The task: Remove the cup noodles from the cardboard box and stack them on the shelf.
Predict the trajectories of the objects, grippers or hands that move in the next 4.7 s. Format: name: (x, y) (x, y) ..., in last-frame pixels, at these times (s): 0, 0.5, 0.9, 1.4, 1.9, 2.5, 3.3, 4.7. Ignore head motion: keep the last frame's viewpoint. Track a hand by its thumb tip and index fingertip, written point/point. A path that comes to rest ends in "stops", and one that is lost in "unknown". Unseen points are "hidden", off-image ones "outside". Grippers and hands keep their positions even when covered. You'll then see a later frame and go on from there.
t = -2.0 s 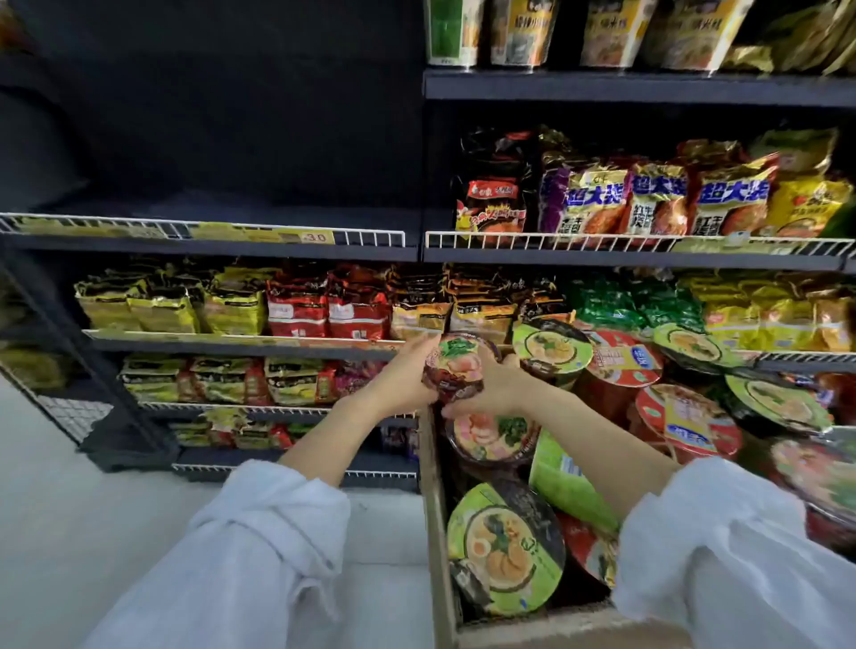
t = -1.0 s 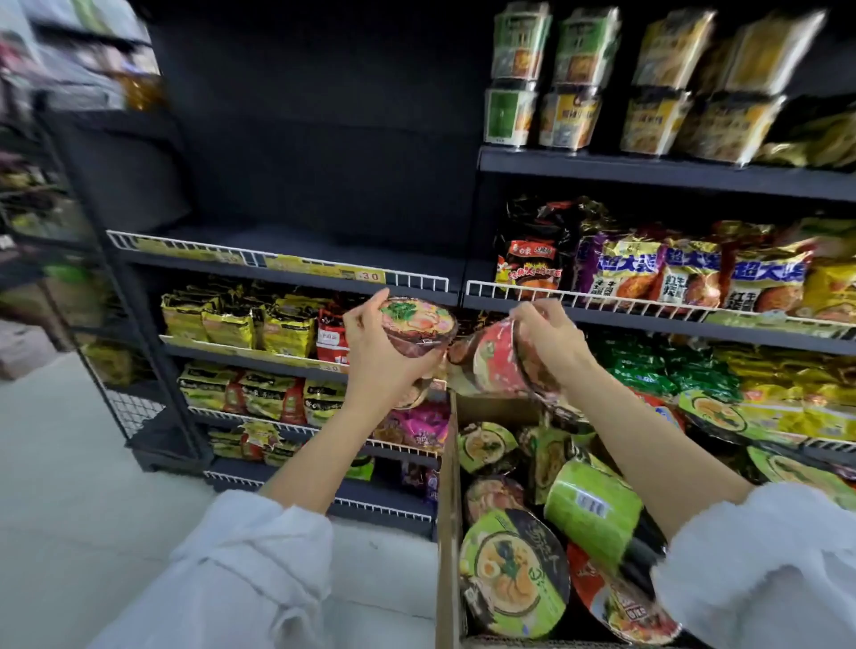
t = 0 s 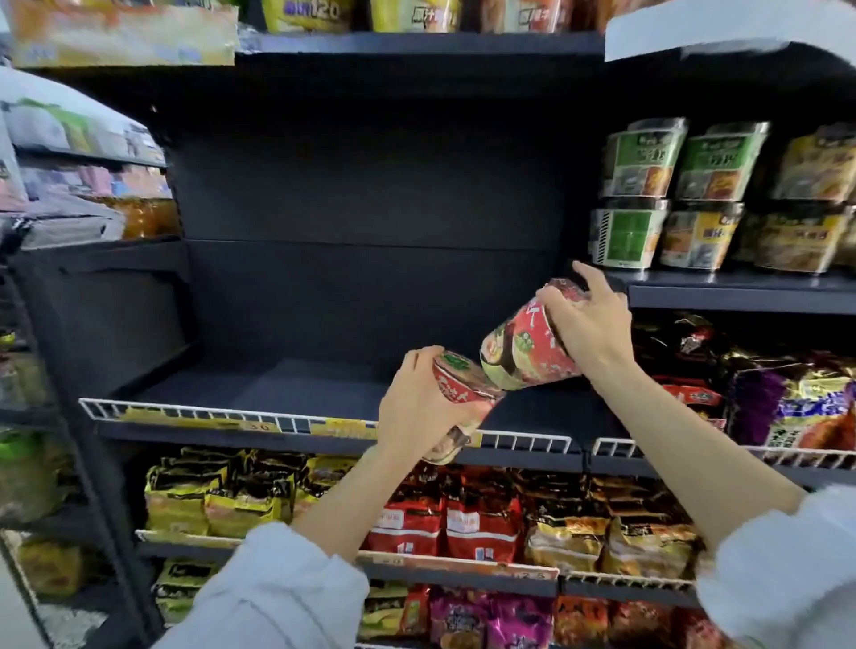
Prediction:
red and black noodle cup: (457, 401) (488, 362) (507, 357) stops
red and black noodle cup: (532, 341) (514, 291) (521, 300) (513, 315) (509, 310) (516, 305) stops
green noodle cup: hidden hidden hidden hidden hidden hidden outside (642, 467)
left hand: (494, 396)/(451, 343) (508, 355)/(479, 322) (519, 350)/(493, 326) (506, 338)/(491, 319) (488, 315)/(486, 303) (601, 412)/(604, 412) outside (642, 446)/(554, 382)
right hand: (541, 285)/(569, 260) (492, 256)/(507, 249) (500, 269)/(517, 262) (488, 280)/(504, 282) (503, 270)/(503, 272) (641, 408)/(637, 420) outside (651, 542)/(692, 472)

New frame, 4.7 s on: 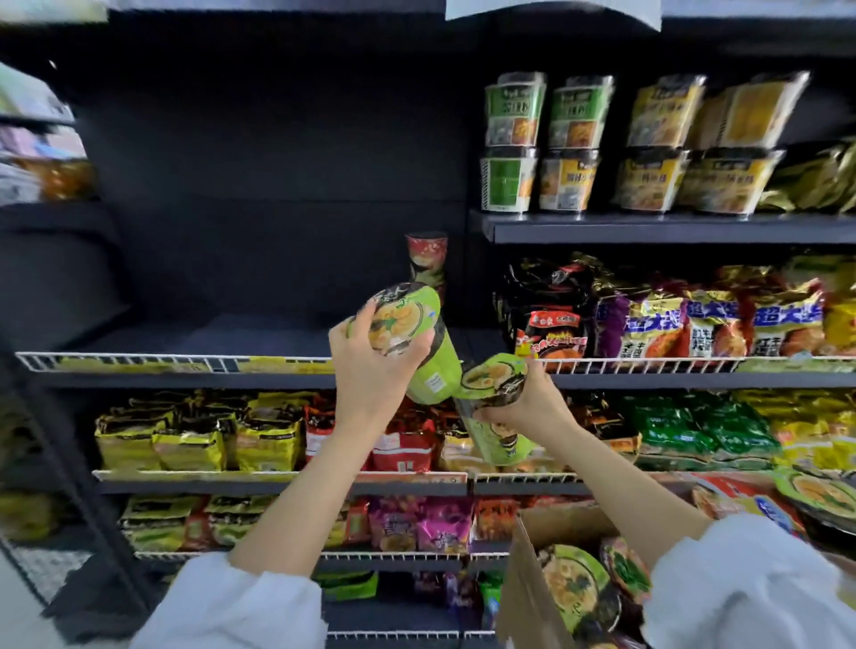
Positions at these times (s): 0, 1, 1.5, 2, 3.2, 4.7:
green noodle cup: (416, 340) (383, 265) (413, 263) (427, 270) stops
green noodle cup: (495, 408) (426, 307) (421, 321) stops
green noodle cup: outside outside outside outside outside (736, 615)
left hand: (429, 330)/(379, 291) (385, 251)/(359, 232) (417, 246)/(395, 231) (445, 246)/(421, 237) (578, 421)/(578, 427) outside
right hand: (466, 411)/(516, 365) (408, 302)/(432, 279) (412, 308)/(439, 288) (415, 311)/(443, 293) (614, 445)/(612, 438) outside

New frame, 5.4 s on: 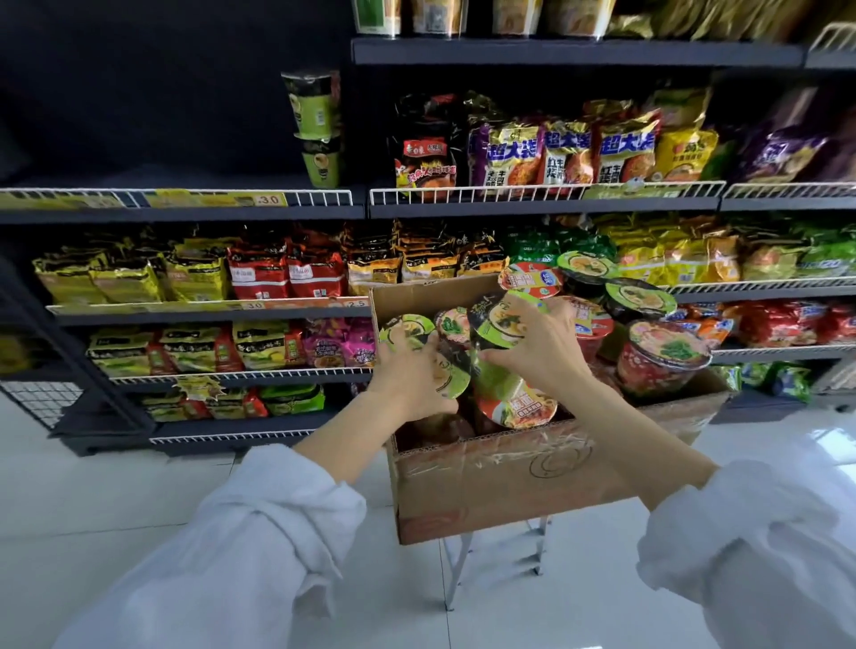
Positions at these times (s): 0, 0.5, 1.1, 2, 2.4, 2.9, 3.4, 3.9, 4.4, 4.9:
green noodle cup: (444, 371) (341, 260) (173, 154) (217, 118) (227, 116) (272, 97) stops
green noodle cup: (502, 343) (415, 245) (244, 148) (284, 139) (290, 149) stops
left hand: (460, 402)/(430, 326) (357, 242)/(314, 211) (179, 129)/(156, 112) (221, 99)/(207, 83) (227, 95)/(217, 83) (272, 76)/(261, 67) (264, 89)/(260, 60) (211, 94)/(217, 93) (318, 209)/(325, 213) (521, 284)/(519, 287)
right hand: (475, 350)/(511, 289) (384, 221)/(442, 159) (199, 118)/(252, 97) (256, 114)/(287, 120) (267, 131)/(284, 124) (257, 108)/(291, 84) (267, 102)/(296, 92) (254, 108)/(248, 103) (352, 216)/(349, 218) (546, 298)/(545, 289)

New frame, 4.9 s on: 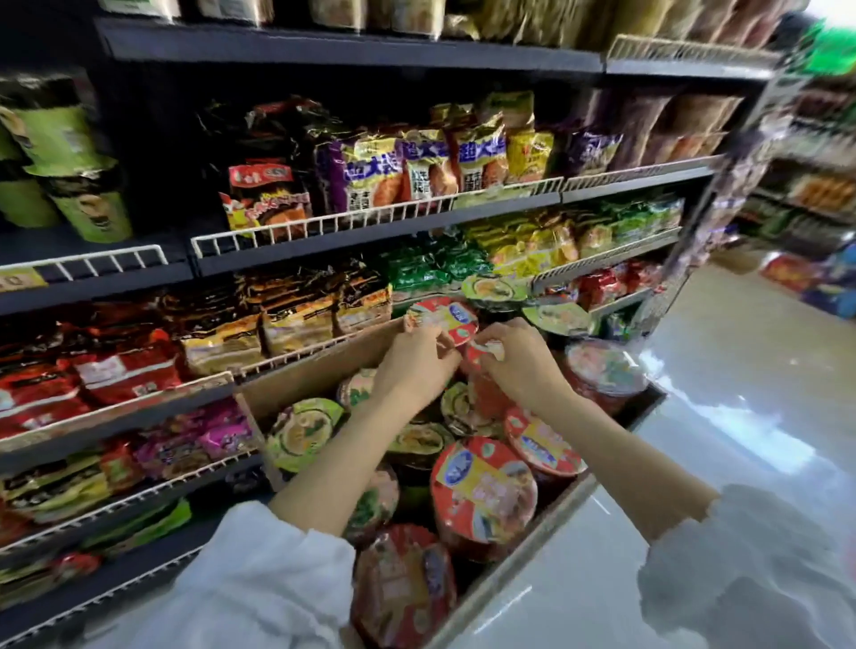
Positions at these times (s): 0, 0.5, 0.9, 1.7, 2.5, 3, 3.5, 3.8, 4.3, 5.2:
green noodle cup: (495, 294) (497, 295) (494, 291) (409, 232) outside outside outside outside (3, 218) outside
green noodle cup: (559, 321) (546, 317) (547, 312) (486, 234) outside outside outside outside outside outside
left hand: (455, 348)/(451, 348) (507, 325)/(472, 292) (519, 313)/(468, 266) (456, 242)/(352, 172) outside outside outside outside outside outside
right hand: (485, 354)/(476, 340) (523, 328)/(549, 289) (528, 293)/(550, 258) (478, 225)/(491, 165) outside outside outside outside outside outside

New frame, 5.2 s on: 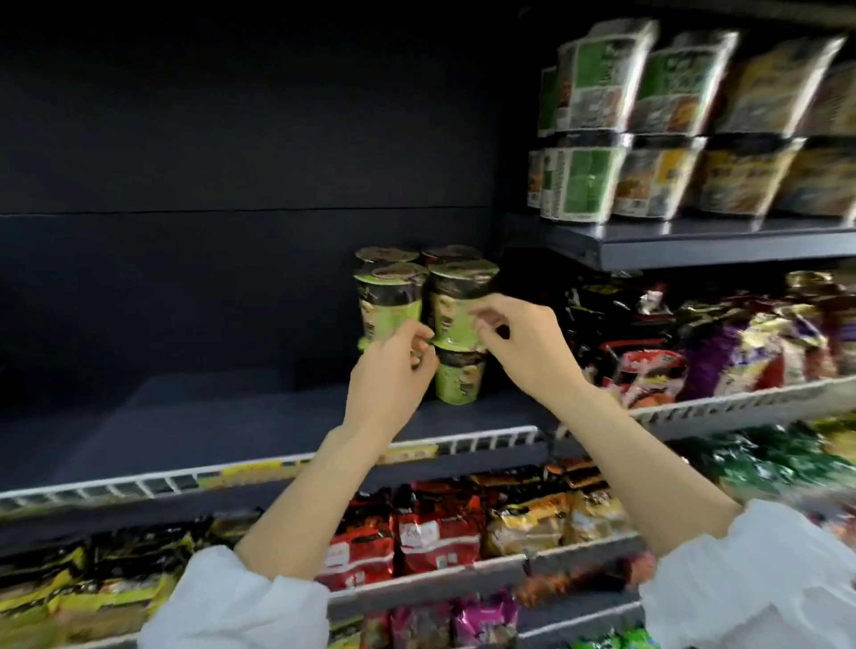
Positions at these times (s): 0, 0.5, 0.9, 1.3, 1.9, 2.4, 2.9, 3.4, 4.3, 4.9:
red noodle bowl with yellow label: outside outside outside outside outside outside (551, 643) (206, 470) (227, 357) (231, 370)
red noodle bowl with yellow label: outside outside outside outside outside outside outside (334, 506) (244, 320) (223, 323)
left hand: (430, 347)/(431, 334) outside/(853, 646) outside outside outside outside outside/(555, 618) (267, 494)/(154, 439) (227, 372)/(211, 353) (183, 347)/(192, 340)
right hand: (478, 322)/(465, 309) outside/(822, 639) outside outside outside outside outside/(742, 552) (263, 510)/(314, 398) (192, 295)/(235, 263) (164, 283)/(196, 284)

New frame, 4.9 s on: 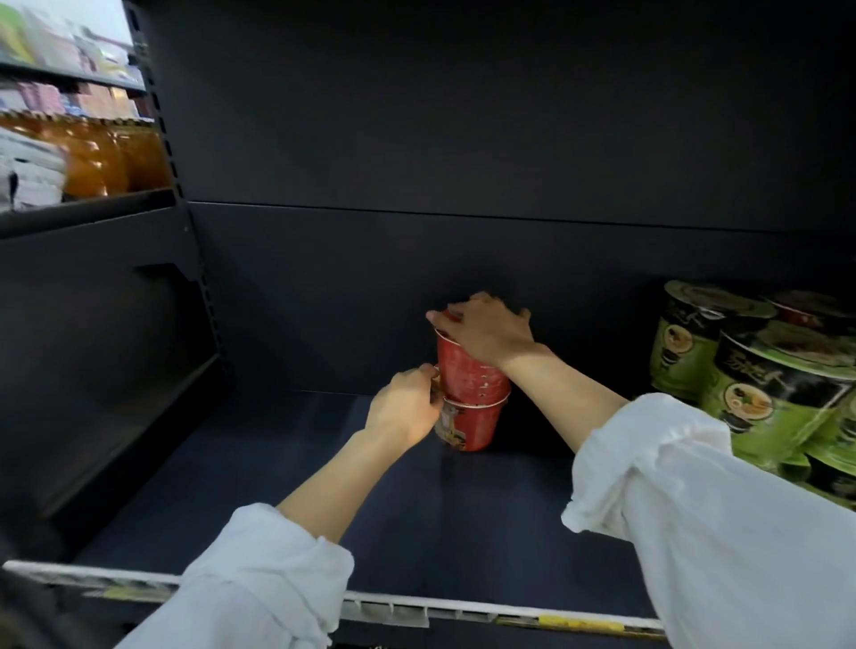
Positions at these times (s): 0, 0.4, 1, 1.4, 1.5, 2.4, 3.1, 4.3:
green noodle cup: hidden hidden hidden hidden hidden outside hidden (720, 606)
left hand: (435, 391)/(437, 378) (445, 379)/(446, 370) outside unknown
right hand: (432, 310)/(449, 308) (483, 320)/(475, 314) outside unknown

